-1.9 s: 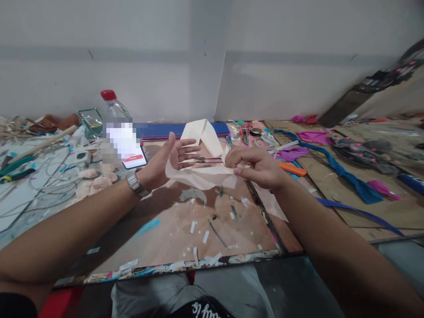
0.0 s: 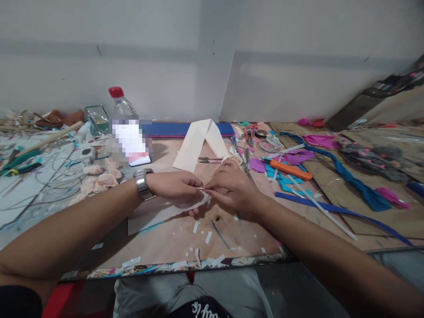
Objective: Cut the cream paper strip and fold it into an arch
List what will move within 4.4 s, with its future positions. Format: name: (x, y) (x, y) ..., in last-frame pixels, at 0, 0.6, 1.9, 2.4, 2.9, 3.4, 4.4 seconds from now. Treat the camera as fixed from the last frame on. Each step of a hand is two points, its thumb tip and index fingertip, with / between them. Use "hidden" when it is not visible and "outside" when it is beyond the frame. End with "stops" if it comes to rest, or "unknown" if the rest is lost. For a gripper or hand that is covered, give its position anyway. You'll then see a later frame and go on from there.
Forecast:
cream crepe paper strip: (169, 210) (169, 208) (170, 201) (206, 193) (207, 192) (208, 189) (175, 205)
left hand: (209, 197)/(208, 210) (206, 188)/(199, 194) (205, 186)/(200, 191) (210, 187)/(204, 191) (206, 188)/(205, 192) (198, 187)/(200, 193) (210, 186)/(202, 193)
right hand: (206, 189)/(205, 191) (206, 188)/(205, 190) (208, 184)/(209, 187) (211, 185)/(213, 189) (214, 185)/(215, 188) (216, 181)/(216, 183) (213, 186)/(213, 188)

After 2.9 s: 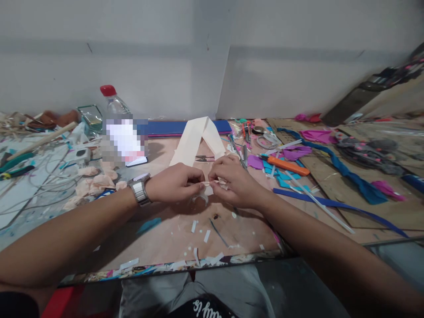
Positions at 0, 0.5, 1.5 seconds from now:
cream crepe paper strip: (205, 191) (205, 187) (172, 204)
left hand: (204, 186)/(202, 190) (195, 186)/(197, 191) (207, 185)/(199, 191)

